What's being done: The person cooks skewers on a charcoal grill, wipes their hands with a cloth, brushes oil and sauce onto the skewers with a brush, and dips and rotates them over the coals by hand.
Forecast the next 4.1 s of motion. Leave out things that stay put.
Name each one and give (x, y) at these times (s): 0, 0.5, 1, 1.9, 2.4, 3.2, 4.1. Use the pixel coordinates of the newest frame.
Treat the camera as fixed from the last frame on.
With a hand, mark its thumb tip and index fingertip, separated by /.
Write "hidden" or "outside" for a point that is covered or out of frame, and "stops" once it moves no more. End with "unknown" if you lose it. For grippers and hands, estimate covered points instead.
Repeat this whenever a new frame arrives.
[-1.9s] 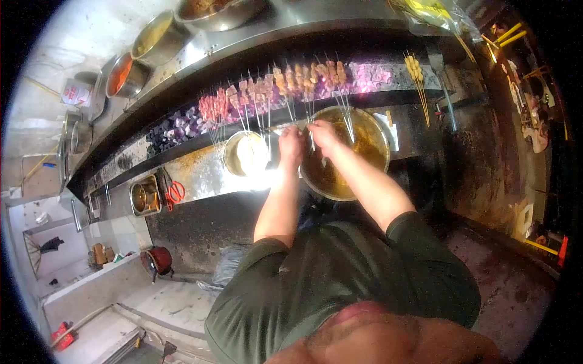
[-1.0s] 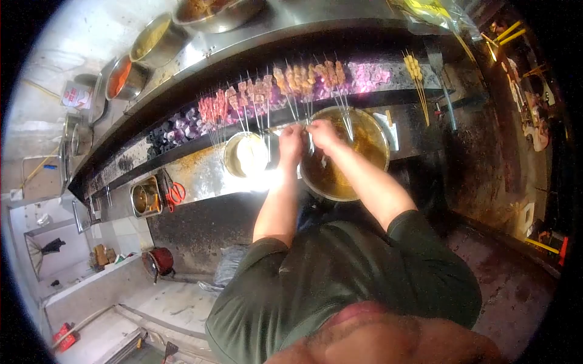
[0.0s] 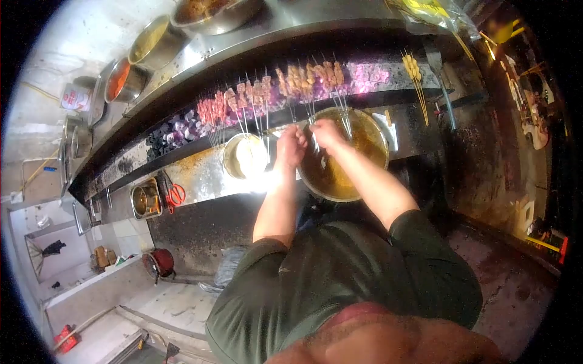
right hand: (311, 126)/(311, 130) (309, 126)/(310, 129) (310, 125)/(311, 129) (310, 125)/(311, 130) (310, 125)/(312, 130) (311, 124)/(312, 129) (343, 117)/(350, 108)

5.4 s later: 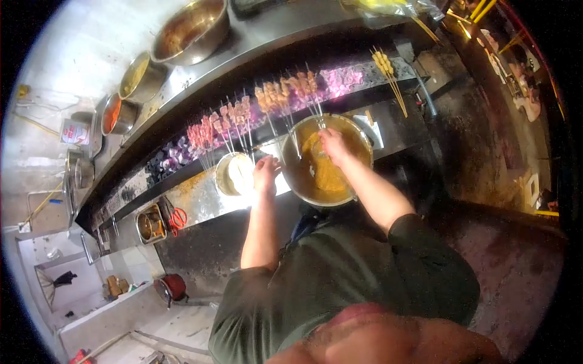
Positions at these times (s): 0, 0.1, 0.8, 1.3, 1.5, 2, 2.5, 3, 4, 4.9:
beige cloth: hidden hidden hidden hidden hidden hidden outside outside outside (198, 303)
left hand: (270, 157)/(272, 157) (269, 158)/(271, 158) (238, 196)/(241, 196) (249, 273)/(252, 275) (244, 269)/(246, 270) (231, 266)/(236, 271) (215, 275)/(217, 274) (244, 318)/(245, 319) outside (196, 301)/(200, 295)
right hand: (322, 132)/(318, 134) (321, 131)/(317, 133) (384, 133)/(375, 137) (386, 185)/(384, 187) (365, 200)/(363, 196) (345, 215)/(329, 220) (300, 216)/(289, 220) (228, 251)/(235, 254) (236, 273)/(245, 272) (192, 282)/(198, 289)

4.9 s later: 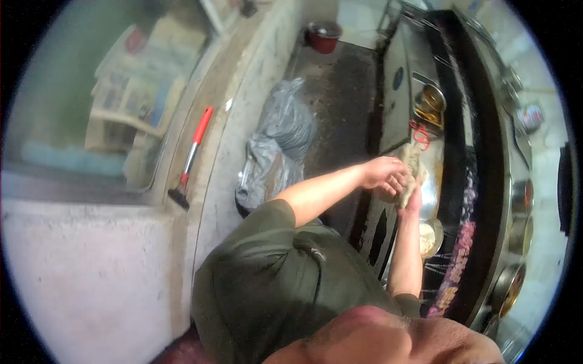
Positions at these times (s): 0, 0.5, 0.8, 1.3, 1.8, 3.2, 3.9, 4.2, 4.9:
beige cloth: (407, 175) (419, 163) (425, 154) (369, 150) (196, 153) (178, 147) (180, 147) (187, 146) (195, 154)
left hand: (405, 166)/(406, 177) (413, 164)/(406, 166) (410, 171)/(409, 154) (361, 152)/(358, 145) (195, 158)/(190, 152) (184, 136)/(193, 142) (191, 142)/(178, 132) (207, 149)/(185, 137) (215, 150)/(203, 135)
right hand: (417, 173)/(402, 165) (415, 170)/(405, 164) (424, 169)/(408, 151) (392, 177)/(366, 164) (377, 182)/(360, 180) (383, 194)/(365, 193) (387, 200)/(369, 198) (382, 201)/(367, 198) (386, 214)/(370, 211)

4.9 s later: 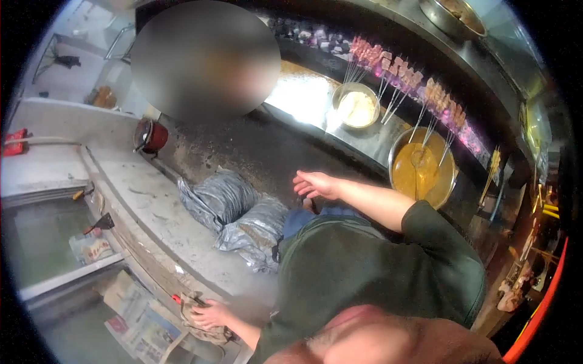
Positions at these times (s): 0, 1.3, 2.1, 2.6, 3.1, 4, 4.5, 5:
beige cloth: (202, 318) hidden hidden hidden hidden (132, 254) (132, 254) hidden
yellow-handled basting brush: (225, 69) (225, 69) (215, 59) (216, 62) (230, 64) (225, 63) (226, 62) (222, 54)
left hand: (204, 302)/(190, 308) (163, 165)/(160, 168) (161, 145)/(161, 150) (167, 153)/(168, 157) (163, 146)/(163, 151) (169, 144)/(168, 143) (169, 140)/(170, 140) (179, 120)/(179, 125)
right hand: (299, 172)/(295, 183) (218, 77)/(221, 71) (203, 57)/(206, 54) (204, 59)/(208, 57) (230, 65)/(226, 67) (226, 66)/(223, 69) (226, 67)/(223, 69) (232, 59)/(229, 63)

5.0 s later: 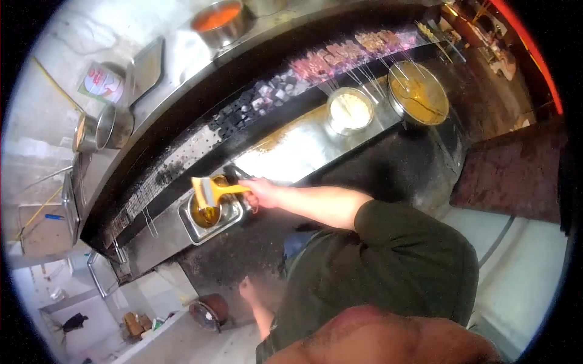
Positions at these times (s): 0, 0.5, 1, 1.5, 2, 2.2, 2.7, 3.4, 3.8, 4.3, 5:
yellow-handled basting brush: (214, 191) (321, 70) (415, 28) (409, 40) (395, 30) (406, 34) (409, 38) (396, 30) (406, 38) (399, 25) (388, 42)
left hand: (247, 277)/(250, 279) (315, 188)/(313, 189) (431, 80)/(422, 79) (414, 63)/(413, 67) (412, 62)/(415, 64) (412, 62)/(414, 64) (411, 62)/(413, 65) (410, 63)/(413, 64) (412, 61)/(415, 64) (424, 64)/(410, 62) (395, 69)/(400, 72)
right hand: (240, 183)/(241, 188) (365, 77)/(359, 80) (437, 38)/(434, 37) (426, 47)/(422, 43) (410, 34)/(408, 32) (423, 39)/(419, 35) (425, 39)/(425, 39) (410, 30)/(410, 30) (420, 37)/(420, 36) (414, 23)/(413, 23) (404, 41)/(404, 40)

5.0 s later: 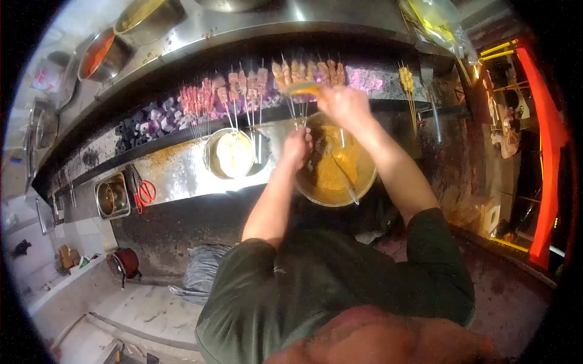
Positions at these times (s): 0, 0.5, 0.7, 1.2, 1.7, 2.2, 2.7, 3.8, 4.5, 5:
yellow-handled basting brush: (305, 90) (296, 69) (304, 89) (314, 71) (342, 75) (346, 66) (361, 90) (384, 80) (397, 79) (394, 69)
bunch of brown meat skewers: (332, 74) (332, 74) (332, 74) (332, 74) (332, 74) (336, 74) (334, 72) (352, 73) stops
left hand: (303, 126)/(309, 132) (303, 127)/(308, 133) (304, 127)/(308, 133) (302, 126)/(307, 133) (306, 127)/(305, 131) (344, 116)/(339, 121) (345, 117)/(338, 122) (349, 121)/(352, 125) (347, 130)/(340, 130) (340, 126)/(334, 127)
right hand: (321, 99)/(324, 96) (307, 79)/(312, 77) (320, 104)/(321, 99) (324, 80)/(329, 80) (359, 90)/(360, 87) (355, 75)/(360, 82) (373, 106)/(374, 101) (396, 103)/(396, 97) (414, 100)/(414, 97) (413, 95)/(414, 90)

